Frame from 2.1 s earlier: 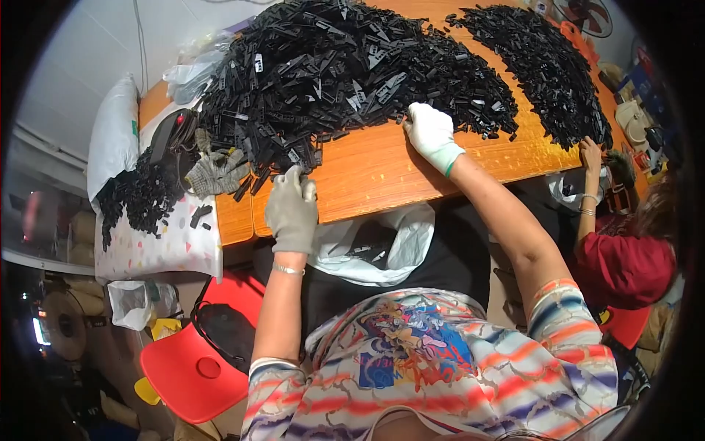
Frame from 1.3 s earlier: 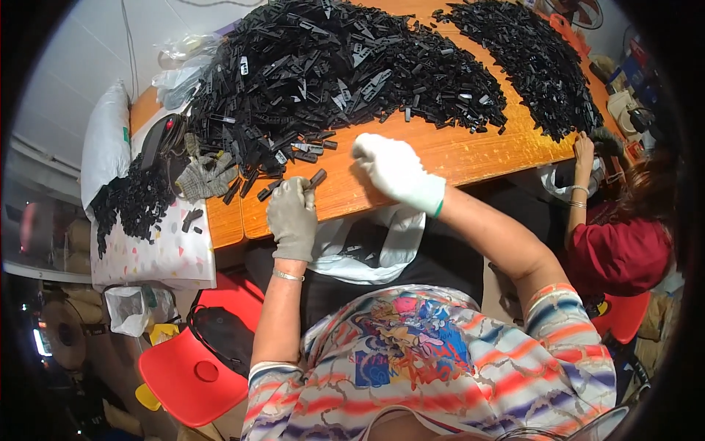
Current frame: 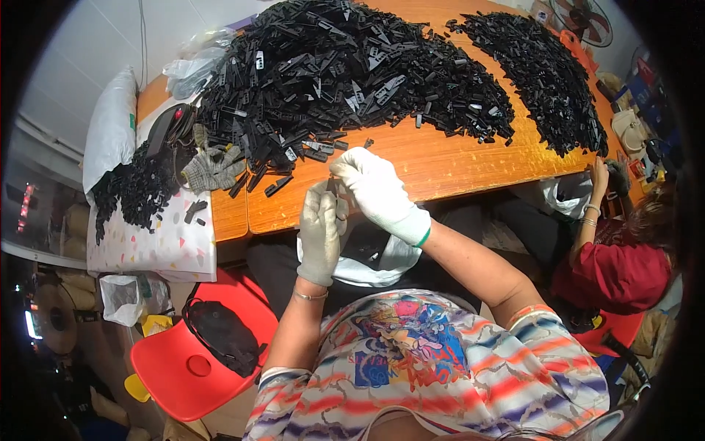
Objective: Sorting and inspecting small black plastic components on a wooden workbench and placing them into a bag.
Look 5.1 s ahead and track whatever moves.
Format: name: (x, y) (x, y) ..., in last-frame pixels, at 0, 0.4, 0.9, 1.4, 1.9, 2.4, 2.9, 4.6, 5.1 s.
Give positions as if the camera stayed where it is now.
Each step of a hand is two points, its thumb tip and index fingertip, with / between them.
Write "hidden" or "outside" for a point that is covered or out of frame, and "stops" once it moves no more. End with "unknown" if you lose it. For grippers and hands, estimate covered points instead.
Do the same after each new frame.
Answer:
long black plastic clip: (333, 189) (334, 192) (341, 185) (347, 180) (355, 225) hidden hidden hidden hidden
long black plastic clip: (278, 185) (278, 185) (278, 185) (278, 185) (278, 185) (278, 185) (284, 192) hidden (356, 209)
left hand: (326, 191)/(336, 184) (330, 196)/(337, 189) (336, 190)/(344, 193) (340, 178)/(349, 183) (349, 214)/(357, 218) (292, 210)/(285, 193) (292, 191)/(282, 182) (322, 162)/(332, 171) (346, 202)/(357, 208)
right hand: (335, 166)/(338, 173) (337, 180)/(339, 179) (346, 193)/(352, 192) (355, 166)/(352, 161) (351, 203)/(355, 208) (371, 143)/(373, 141) (354, 166)/(357, 161) (334, 168)/(341, 163) (350, 188)/(353, 197)

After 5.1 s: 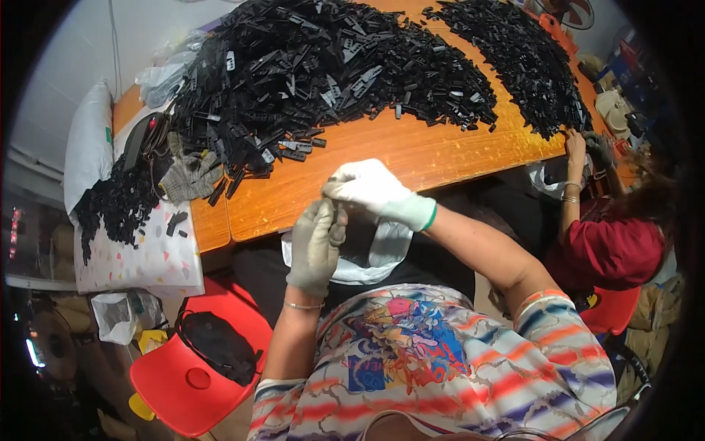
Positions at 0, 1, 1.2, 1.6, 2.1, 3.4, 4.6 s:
long black plastic clip: hidden hidden hidden (294, 174) (290, 183) (299, 187) (324, 181)
small black plastic insert: hidden (349, 133) (349, 158) hidden hidden hidden hidden
left hand: (325, 202)/(336, 207) (291, 158)/(287, 156) (293, 169)/(288, 166) (290, 181)/(282, 174) (281, 179)/(294, 168) (300, 194)/(311, 192) (317, 189)/(325, 193)
right hand: (328, 188)/(332, 196) (356, 135)/(355, 130) (358, 136)/(356, 132) (343, 166)/(344, 165) (330, 165)/(337, 169) (305, 181)/(307, 171) (344, 163)/(340, 176)

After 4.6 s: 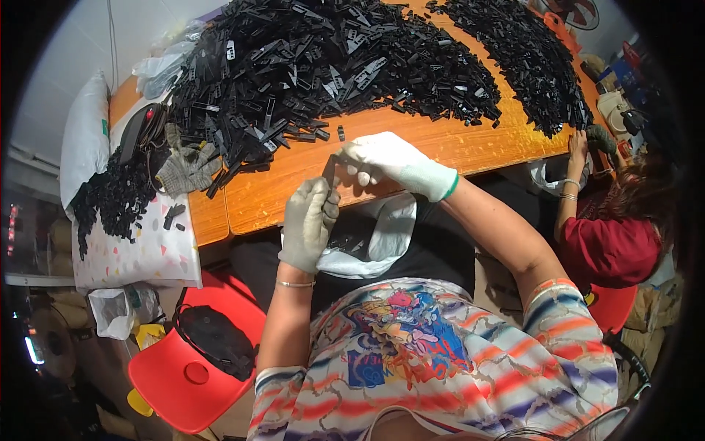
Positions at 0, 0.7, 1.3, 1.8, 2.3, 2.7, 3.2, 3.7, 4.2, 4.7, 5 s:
long black plastic clip: hidden hidden hidden (309, 159) (314, 153) (315, 153) (318, 161) (326, 158) (333, 156) (337, 199) hidden
small black plastic insert: (342, 133) hidden hidden hidden (320, 129) (311, 129) hidden hidden hidden hidden hidden
left hand: (322, 180)/(330, 184) (307, 178)/(302, 164) (309, 155)/(297, 143) (321, 162)/(314, 156) (309, 157)/(327, 152) (310, 159)/(327, 159) (317, 165)/(328, 168) (322, 164)/(330, 181) (326, 164)/(335, 167) (328, 191)/(338, 202) (335, 227)/(331, 221)
right hand: (352, 155)/(346, 167) (339, 131)/(351, 130) (350, 143)/(346, 146) (330, 150)/(328, 152) (338, 140)/(329, 136) (329, 138)/(322, 128) (327, 154)/(329, 145) (332, 166)/(337, 160) (350, 142)/(347, 137) (334, 177)/(339, 178) (425, 150)/(421, 138)

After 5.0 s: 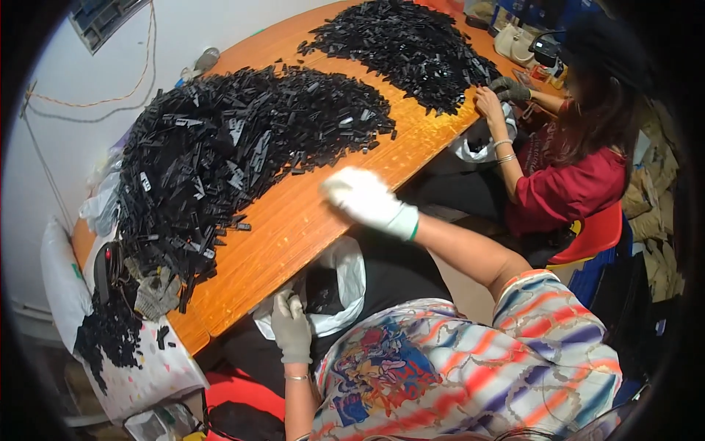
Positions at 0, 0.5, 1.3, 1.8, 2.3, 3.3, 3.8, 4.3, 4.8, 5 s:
long black plastic clip: hidden hidden hidden hidden hidden (250, 254) (243, 266) (229, 273) (234, 274) (237, 275)
bunch of small black plastic parts: (372, 128) (352, 130) (278, 203) (281, 207) (267, 213) stops
left hand: (294, 298)/(289, 294) (302, 303)/(292, 294) (308, 309)/(304, 300) (269, 281)/(268, 268) (242, 236)/(240, 226) (253, 259)/(243, 255) (251, 271)/(240, 263) (231, 279)/(232, 266) (233, 281)/(237, 267) (236, 279)/(241, 269)
right hand: (332, 201)/(325, 191) (362, 132)/(365, 113) (288, 179)/(286, 162) (293, 168)/(286, 163) (306, 190)/(295, 185) (282, 228)/(291, 222) (296, 225)/(294, 220) (245, 259)/(246, 255) (233, 266)/(228, 256) (239, 270)/(232, 256)

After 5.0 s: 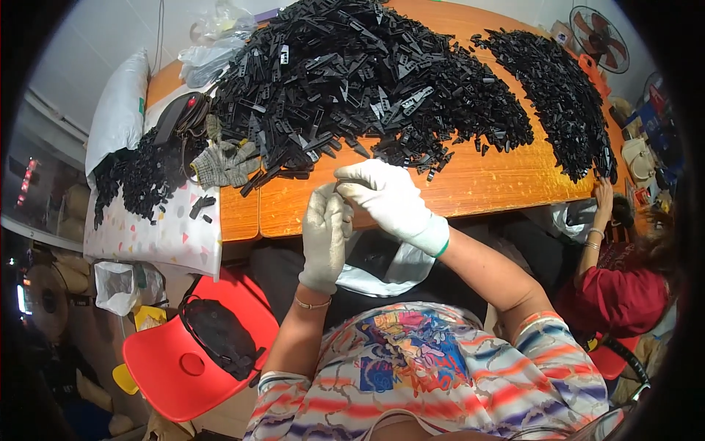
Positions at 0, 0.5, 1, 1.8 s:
left hand: (334, 193)/(344, 187) (342, 201)/(350, 196) (356, 187)/(365, 196) (357, 255)/(359, 241)
right hand: (345, 186)/(343, 171) (350, 201)/(352, 192) (367, 186)/(367, 173) (381, 183)/(385, 188)

